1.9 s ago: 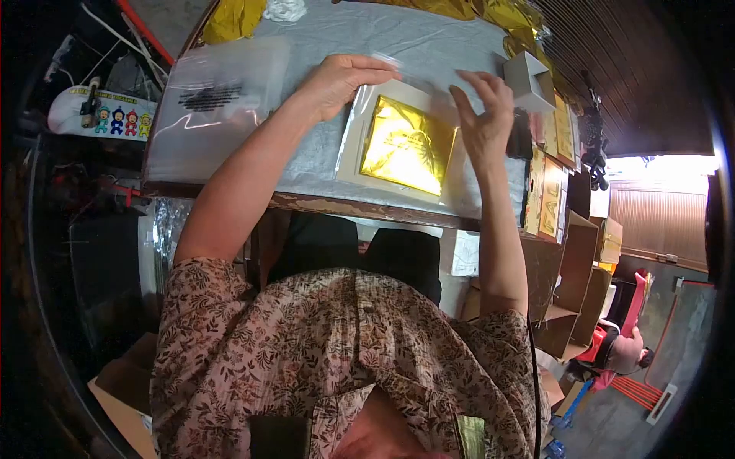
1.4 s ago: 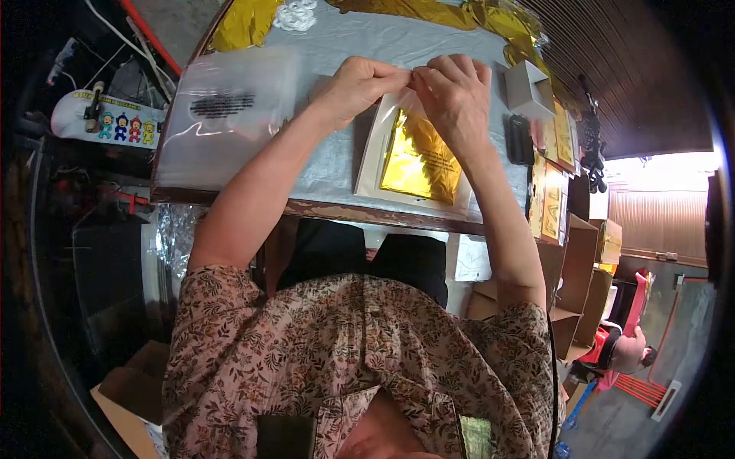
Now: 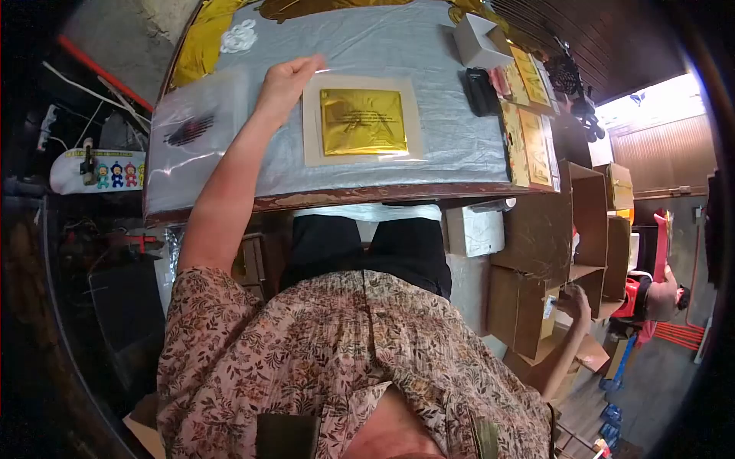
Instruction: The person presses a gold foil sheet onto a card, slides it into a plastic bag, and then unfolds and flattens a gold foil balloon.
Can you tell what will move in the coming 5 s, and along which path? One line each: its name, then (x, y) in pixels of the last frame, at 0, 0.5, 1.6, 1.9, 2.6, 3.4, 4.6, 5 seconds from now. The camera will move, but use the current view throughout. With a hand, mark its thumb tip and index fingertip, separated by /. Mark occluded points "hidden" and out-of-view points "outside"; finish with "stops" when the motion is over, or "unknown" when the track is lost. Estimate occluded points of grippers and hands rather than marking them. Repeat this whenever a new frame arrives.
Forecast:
clear bag with card and folded gold foil: (362, 120) (362, 125) (361, 140) (363, 139) (366, 131) (365, 131) (345, 123) (341, 121)
left hand: (314, 62)/(321, 62) (323, 86)/(334, 79) (311, 82)/(316, 70) (314, 80)/(323, 75) (304, 92)/(327, 80) (302, 97)/(320, 80) (331, 92)/(333, 68) (325, 95)/(323, 72)
right hand: (555, 290)/(558, 286) (573, 246)/(573, 245) (403, 81)/(393, 52) (402, 89)/(395, 72) (406, 94)/(399, 81) (364, 100)/(373, 76) (377, 102)/(404, 76) (378, 104)/(404, 78)

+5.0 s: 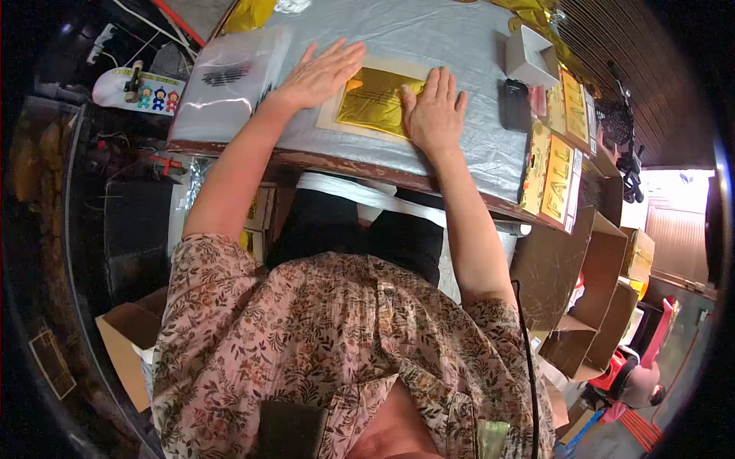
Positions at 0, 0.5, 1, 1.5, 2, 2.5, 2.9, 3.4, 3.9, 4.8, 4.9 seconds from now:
clear bag with card and folded gold foil: (377, 100) (402, 111) (297, 197) (246, 247) (243, 246) (248, 243) (248, 243) hidden hidden hidden hidden
left hand: (355, 70)/(361, 47) (370, 67)/(358, 61) (107, 125)/(114, 114) (246, 266)/(239, 265) (242, 266)/(242, 265) (261, 281)/(259, 281) (263, 268)/(264, 266) outside outside outside outside
right hand: (405, 90)/(439, 71) (435, 81)/(438, 68) (453, 80)/(456, 67) (453, 82)/(453, 67) (454, 81)/(452, 69) (440, 85)/(442, 75) (447, 88)/(440, 76) (416, 24)/(412, 12) outside outside outside

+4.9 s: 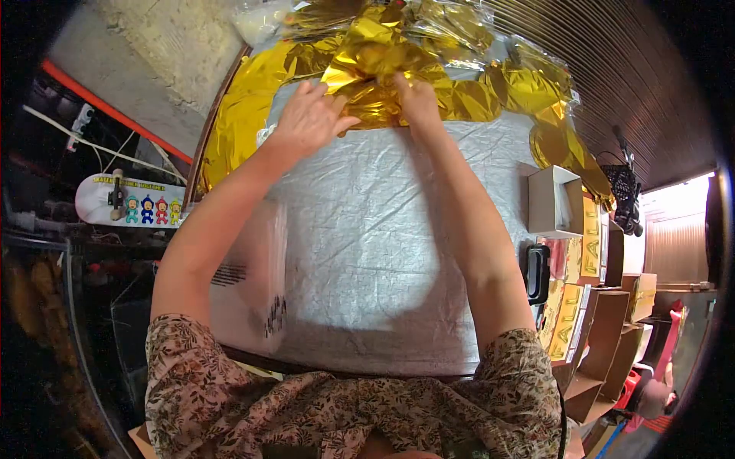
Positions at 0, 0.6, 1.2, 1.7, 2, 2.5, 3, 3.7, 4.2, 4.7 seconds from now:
gold foil letter A balloon: (385, 69) (435, 59) (641, 67) (508, 286) (468, 337) (469, 296) (419, 262) (377, 291) (306, 310) (306, 310)
gold foil letter L balloon: (243, 103) (243, 103) (243, 103) (243, 103) (243, 103) (243, 103) (243, 103) (253, 108) (257, 109) (261, 115)
left hand: (354, 121)/(341, 105) (421, 95)/(384, 48) (422, 102)/(401, 65) (337, 124)/(375, 177) (396, 207)/(418, 250) (311, 71)/(351, 63) (352, 181)/(338, 176) (213, 181)/(213, 168) (219, 173)/(217, 167) (216, 157)/(218, 158)
right hand: (397, 74)/(396, 86) (461, 53)/(469, 60) unknown

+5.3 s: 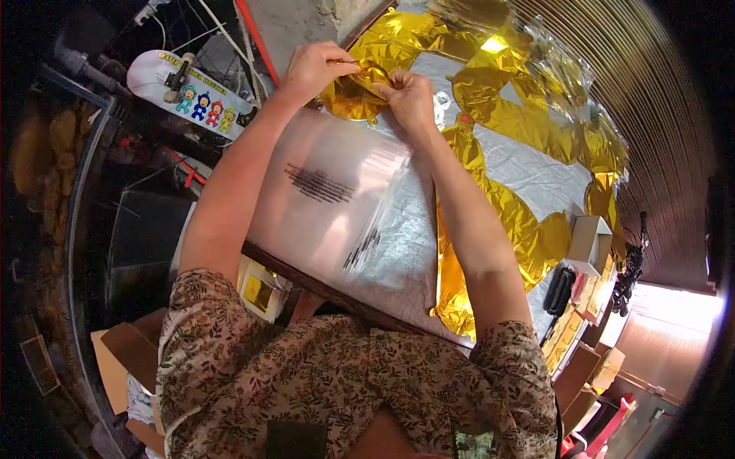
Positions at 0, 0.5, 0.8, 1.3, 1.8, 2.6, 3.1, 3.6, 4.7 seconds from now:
gold foil letter A balloon: (488, 229) (488, 229) (488, 229) (488, 229) (488, 229) (488, 229) (488, 229) hidden (486, 264)
gold foil letter L balloon: (373, 63) (374, 63) (374, 67) (372, 65) (383, 56) outside hidden hidden hidden
left hand: (353, 69)/(352, 61) (350, 73)/(356, 61) (337, 88)/(339, 83) (355, 76)/(345, 82) (377, 74)/(373, 46) (416, 54)/(408, 39) unknown
right hand: (376, 86)/(380, 88) (396, 65)/(395, 71) (399, 66)/(400, 72) (392, 65)/(383, 70) (380, 67)/(380, 62) outside unknown

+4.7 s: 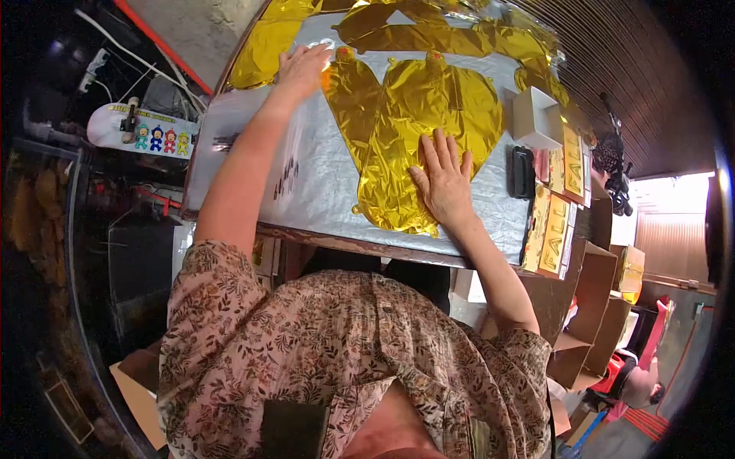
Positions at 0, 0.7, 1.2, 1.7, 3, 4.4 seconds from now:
gold foil letter L balloon: hidden (416, 138) (408, 135) (406, 138) (411, 135) (402, 146)
gold foil letter F balloon: (534, 63) (534, 63) (534, 63) (534, 63) (534, 63) (553, 96)
left hand: (320, 64)/(331, 49) (365, 128)/(362, 98) (368, 153)/(366, 121) (366, 156)/(364, 124) (377, 174)/(378, 143) (582, 132)/(582, 128)

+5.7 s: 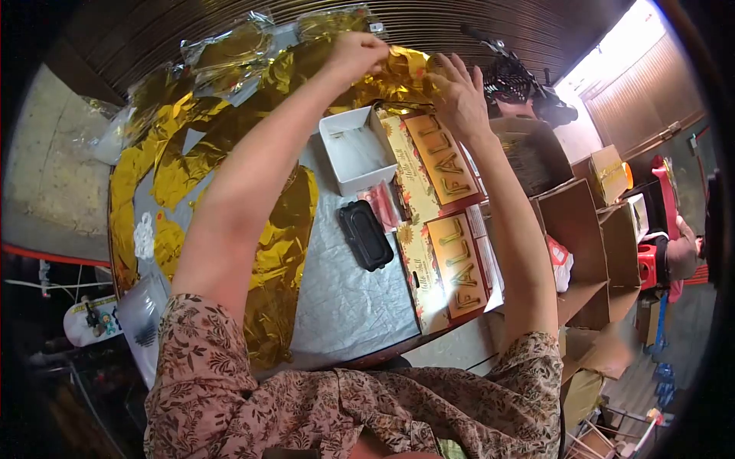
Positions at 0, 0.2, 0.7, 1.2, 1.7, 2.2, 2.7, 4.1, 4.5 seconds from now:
gold foil letter F balloon: (385, 78) (364, 59) (264, 29) (107, 117) (147, 253) (254, 198) (197, 182) (242, 299) (231, 294)
left hand: (385, 49)/(384, 50) (370, 32)/(366, 29) outside (49, 103)/(50, 106) (82, 311)/(57, 267) (168, 244)/(161, 219) (131, 195)/(131, 184) (197, 277)/(194, 265) (204, 277)/(196, 259)
right hand: (437, 92)/(430, 71) (424, 79)/(420, 66) (363, 103)/(356, 94) (158, 63)/(180, 61) (29, 271)/(46, 271) (295, 3)/(292, 9) (207, 378)/(168, 347) (257, 347)/(241, 346) (269, 357)/(245, 350)

